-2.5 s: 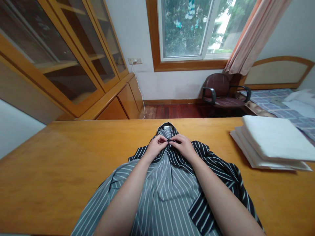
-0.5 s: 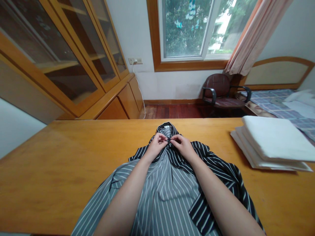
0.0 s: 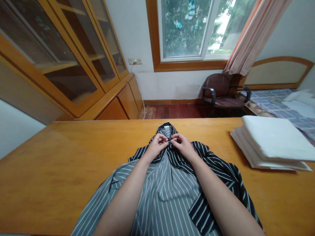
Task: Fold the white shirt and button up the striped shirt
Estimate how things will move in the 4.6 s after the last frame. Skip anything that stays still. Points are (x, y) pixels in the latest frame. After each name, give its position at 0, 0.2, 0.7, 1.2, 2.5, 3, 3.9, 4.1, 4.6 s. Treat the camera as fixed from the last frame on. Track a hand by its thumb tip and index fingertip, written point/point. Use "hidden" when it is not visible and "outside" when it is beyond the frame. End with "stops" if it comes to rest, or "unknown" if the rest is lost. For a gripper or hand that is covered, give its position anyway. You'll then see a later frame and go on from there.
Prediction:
black and white striped shirt: (170, 186) (170, 186) (170, 185) (169, 185) (169, 186) (167, 188) stops
left hand: (169, 143)/(165, 139) (169, 143)/(164, 140) (167, 140)/(164, 137) (166, 140)/(170, 135) (159, 136)/(162, 135) (159, 128)/(162, 125) (164, 169)/(171, 162) (159, 154)/(163, 154) (162, 151)/(164, 150)
right hand: (171, 141)/(172, 138) (171, 141)/(172, 138) (172, 141)/(172, 137) (172, 140)/(172, 137) (177, 137)/(176, 137) (178, 147)/(177, 140) (169, 159)/(171, 151) (171, 157)/(172, 152) (170, 154)/(172, 150)

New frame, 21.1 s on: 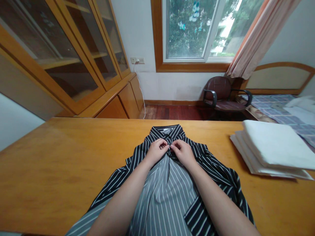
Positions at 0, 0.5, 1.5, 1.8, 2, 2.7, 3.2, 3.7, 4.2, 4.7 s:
left hand: (168, 146)/(168, 147) (167, 146)/(167, 148) (167, 146)/(167, 146) (167, 145)/(167, 146) (167, 145)/(167, 146) (167, 145)/(168, 146) (166, 143)/(167, 146) (167, 144)/(167, 146) (162, 143)/(165, 143) (162, 143)/(164, 138)

